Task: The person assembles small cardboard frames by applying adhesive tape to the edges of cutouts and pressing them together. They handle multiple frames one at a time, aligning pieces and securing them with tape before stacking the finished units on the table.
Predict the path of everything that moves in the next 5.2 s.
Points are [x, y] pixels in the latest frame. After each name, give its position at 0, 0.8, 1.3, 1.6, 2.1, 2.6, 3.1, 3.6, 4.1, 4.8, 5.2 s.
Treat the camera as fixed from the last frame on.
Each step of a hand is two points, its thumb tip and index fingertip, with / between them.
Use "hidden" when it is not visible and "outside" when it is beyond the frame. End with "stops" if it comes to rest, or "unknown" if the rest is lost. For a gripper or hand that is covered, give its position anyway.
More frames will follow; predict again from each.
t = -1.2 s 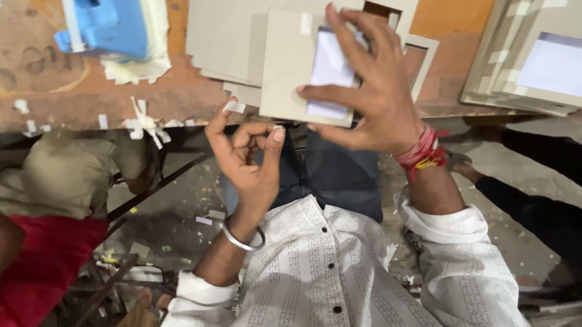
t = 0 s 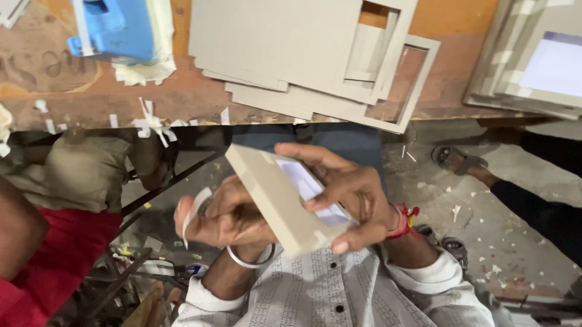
taped cardboard window box: [291, 198] [299, 58] [345, 54] outside outside outside stops
grey cardboard cutout with white inside: [291, 41] [291, 41] [291, 41] [291, 41] [291, 41] [291, 41] [309, 56] [303, 171] [333, 197] [345, 180] [343, 210]
strip of white tape: [193, 213] [214, 133] [263, 134] [282, 145] [288, 142] [301, 164] [294, 165] [226, 137] [280, 149] [277, 137] [288, 130]
left hand: [301, 205]/[206, 200] [264, 147]/[215, 129] [299, 157]/[259, 132] [306, 166]/[280, 140] [302, 159]/[286, 137] [312, 183]/[299, 162] [303, 176]/[285, 153] [269, 169]/[222, 133] [288, 203]/[286, 142] [278, 212]/[286, 138] [301, 192]/[286, 130]
right hand: [339, 246]/[313, 210] [307, 150]/[330, 106] [363, 104]/[378, 106] [568, 74]/outside [581, 100]/outside [371, 126]/[374, 110] [389, 131]/[380, 123] [355, 181]/[376, 157] [384, 189]/[379, 179] [402, 154]/[390, 152] [364, 152]/[353, 149]

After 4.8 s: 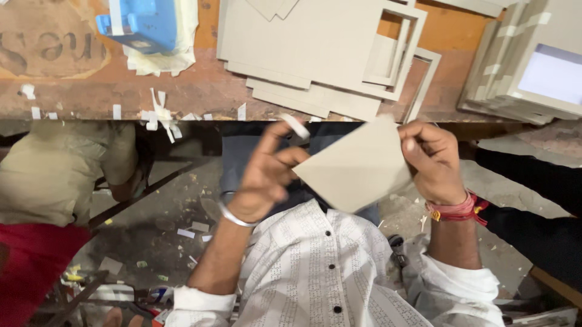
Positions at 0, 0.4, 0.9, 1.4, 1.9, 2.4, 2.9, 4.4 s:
grey cardboard cutout with white inside: [356, 165] [351, 195] [345, 223] [361, 61] [355, 55] [354, 60] [354, 60] [377, 67]
strip of white tape: [294, 125] [302, 121] [260, 130] [304, 80] [325, 86] [319, 111] [346, 111] hidden
left hand: [294, 194]/[297, 130] [311, 180]/[298, 122] [296, 225]/[267, 120] [331, 109]/[296, 72] [329, 97]/[315, 76] [330, 122]/[318, 99] [347, 106]/[343, 118] [306, 103]/[291, 83]
right hand: [400, 148]/[389, 147] [369, 145]/[358, 142] [344, 165]/[342, 154] [356, 86]/[362, 47] [341, 107]/[351, 69] [337, 110]/[346, 68] [337, 100]/[340, 67] [348, 124]/[376, 115]

